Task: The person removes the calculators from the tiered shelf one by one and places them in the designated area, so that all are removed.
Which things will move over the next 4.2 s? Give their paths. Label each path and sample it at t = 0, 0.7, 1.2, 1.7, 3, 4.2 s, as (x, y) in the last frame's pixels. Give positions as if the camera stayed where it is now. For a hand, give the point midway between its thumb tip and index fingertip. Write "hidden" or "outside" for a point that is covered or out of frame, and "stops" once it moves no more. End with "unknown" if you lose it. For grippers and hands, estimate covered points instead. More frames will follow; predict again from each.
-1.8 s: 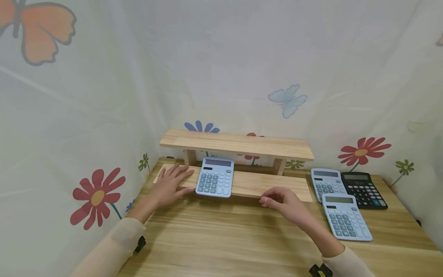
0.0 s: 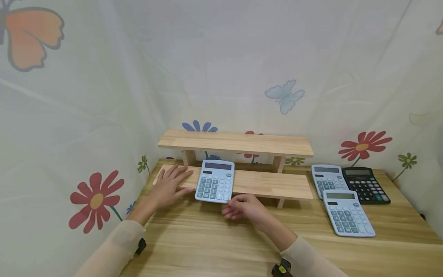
light blue calculator: (215, 182) (217, 186) (218, 186) (217, 185) (224, 188) (264, 177)
right hand: (222, 203) (225, 209) (224, 206) (221, 195) (227, 194) (264, 182)

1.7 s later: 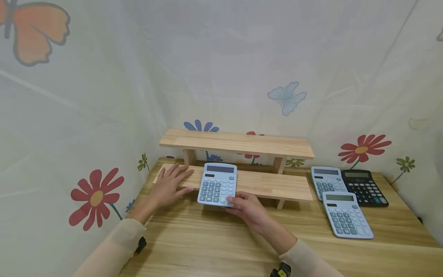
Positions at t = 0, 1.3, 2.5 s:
light blue calculator: (218, 185) (225, 188) (264, 177)
right hand: (222, 195) (228, 193) (265, 182)

